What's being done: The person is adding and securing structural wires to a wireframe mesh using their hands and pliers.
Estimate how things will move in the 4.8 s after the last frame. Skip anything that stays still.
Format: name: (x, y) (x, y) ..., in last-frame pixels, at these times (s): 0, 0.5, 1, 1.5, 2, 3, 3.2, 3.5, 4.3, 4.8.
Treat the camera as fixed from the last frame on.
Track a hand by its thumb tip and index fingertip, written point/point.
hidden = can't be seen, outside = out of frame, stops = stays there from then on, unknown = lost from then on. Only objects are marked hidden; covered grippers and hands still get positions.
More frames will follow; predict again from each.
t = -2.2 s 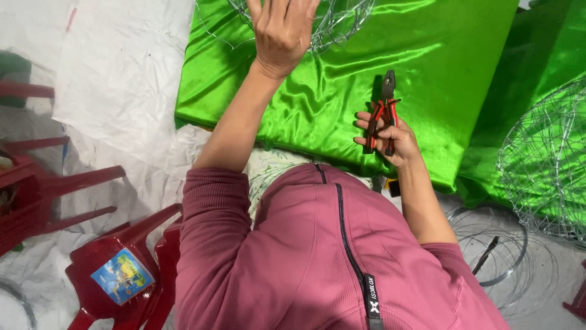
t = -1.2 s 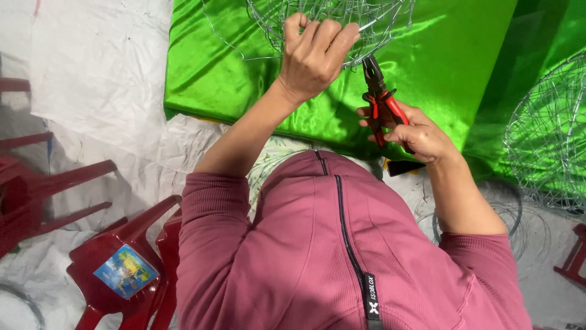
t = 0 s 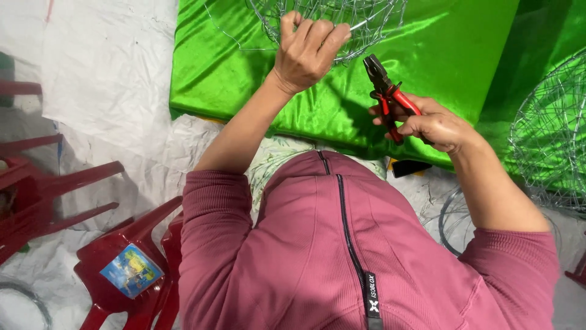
red and black pliers: (387, 94) (380, 105) (382, 95) (380, 93) (378, 93) (377, 84) (380, 84) (380, 83) (378, 66) (373, 74)
silver wire mesh frame: (331, 16) (343, 31) (340, 20) (339, 22) (339, 19) (339, 18) (339, 17) (339, 17) (336, 7) (336, 16)
left hand: (347, 29)/(345, 25) (348, 53)/(358, 53) (358, 26)/(352, 24) (338, 41)/(355, 27) (343, 35)/(352, 28) (343, 47)/(351, 30) (339, 42)/(350, 30) (343, 38)/(343, 39) (335, 50)/(323, 46) (319, 44)/(328, 46)
right hand: (402, 134)/(377, 100) (395, 141)/(372, 112) (395, 133)/(373, 99) (391, 132)/(370, 99) (388, 130)/(368, 99) (389, 123)/(368, 91) (390, 122)/(372, 91) (389, 121)/(371, 88) (401, 98)/(374, 80) (398, 103)/(374, 90)

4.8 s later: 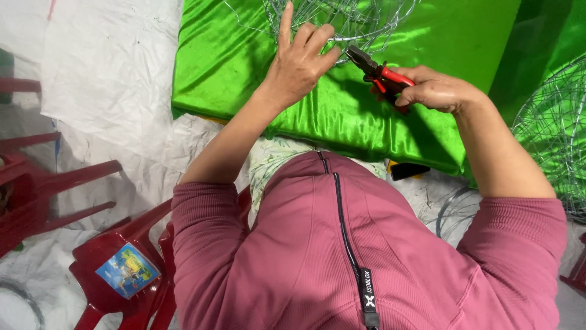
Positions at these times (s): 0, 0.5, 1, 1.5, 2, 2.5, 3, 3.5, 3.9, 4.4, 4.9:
red and black pliers: (377, 74) (383, 81) (390, 75) (388, 73) (357, 79) (346, 92) (340, 94) (323, 84) (326, 88) (358, 84) (358, 80)
silver wire mesh frame: (342, 16) (342, 14) outside (338, 3) (329, 10) (326, 25) (325, 31) (316, 25) (314, 25) (318, 21) (321, 25)
left hand: (325, 44)/(333, 46) (341, 33)/(335, 39) (345, 13)/(332, 15) (338, 14)/(331, 12) (323, 36)/(316, 32) (324, 65)/(315, 60) (310, 74)/(305, 68) (288, 56)/(283, 53) (287, 60)/(281, 58) (297, 62)/(289, 58) (308, 70)/(307, 61)
right hand: (402, 103)/(377, 91) (395, 119)/(373, 85) (399, 119)/(376, 81) (399, 121)/(373, 78) (372, 121)/(345, 86) (365, 126)/(334, 101) (356, 125)/(325, 103) (350, 118)/(313, 93) (353, 118)/(319, 103) (399, 120)/(360, 112) (398, 106)/(365, 107)

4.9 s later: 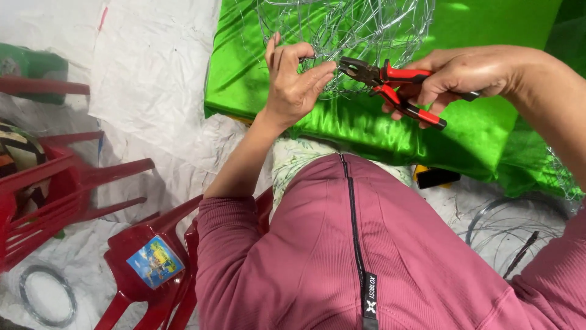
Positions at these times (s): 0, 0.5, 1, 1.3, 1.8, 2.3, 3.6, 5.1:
red and black pliers: (383, 81) (412, 91) (458, 93) (470, 71) (440, 75) hidden (424, 74) (424, 74)
silver wire mesh frame: (348, 27) (363, 25) (385, 29) (390, 29) (386, 24) (374, 23) (374, 6) hidden
left hand: (333, 72)/(333, 63) (366, 75)/(348, 69) (369, 62)/(382, 66) (387, 66)/(393, 68) (377, 89)/(379, 90) (322, 109)/(326, 109) (304, 45)/(300, 35) (284, 52)/(301, 32)
right hand: (423, 106)/(390, 108) (444, 124)/(405, 105) (469, 131)/(440, 97) (468, 103)/(482, 68) (441, 64)/(462, 44) (393, 50)/(418, 5) outside unknown

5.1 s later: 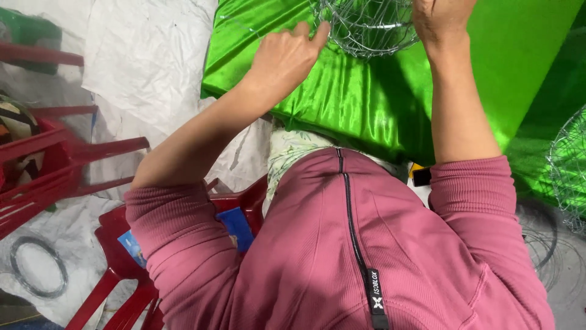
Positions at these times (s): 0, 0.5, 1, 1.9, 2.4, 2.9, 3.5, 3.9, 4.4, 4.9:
silver wire mesh frame: hidden hidden (403, 9) (392, 6) (389, 10) (388, 11) (395, 12) (398, 15) (400, 10) (399, 15)
left hand: (296, 44)/(317, 25) (327, 40)/(322, 15) (354, 48)/(359, 29) (368, 43)/(372, 28) (376, 33)/(350, 57) (374, 30)/(360, 45) (384, 35)/(374, 40) (386, 39)/(391, 9) (379, 42)/(393, 5) (375, 42)/(385, 2)

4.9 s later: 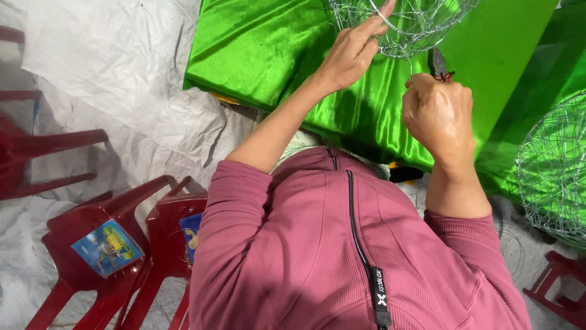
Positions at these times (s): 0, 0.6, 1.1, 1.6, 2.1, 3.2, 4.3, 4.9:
silver wire mesh frame: (403, 15) (404, 15) (402, 14) (403, 9) (400, 11) (412, 3) (401, 12) (406, 14)
left hand: (376, 39)/(390, 0) (378, 41)/(397, 9) (373, 52)/(368, 54) (342, 56)/(325, 70) (345, 46)/(325, 56) unknown
right hand: (422, 91)/(410, 90) (427, 72)/(411, 84) (417, 34)/(412, 18) (411, 23)/(402, 17) (409, 25)/(398, 21) (418, 44)/(418, 32) (419, 36)/(404, 41) (395, 55)/(404, 56)

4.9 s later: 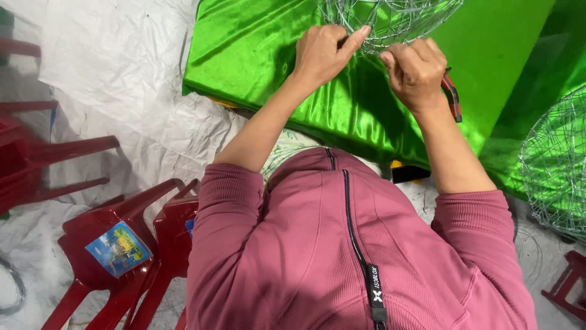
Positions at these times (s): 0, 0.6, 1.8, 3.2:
left hand: (366, 32)/(336, 54) (367, 34)/(335, 55) (325, 34)/(335, 42) (333, 28)/(338, 36)
right hand: (380, 54)/(391, 55) (371, 50)/(379, 65) (375, 41)/(383, 66) (385, 26)/(397, 52)

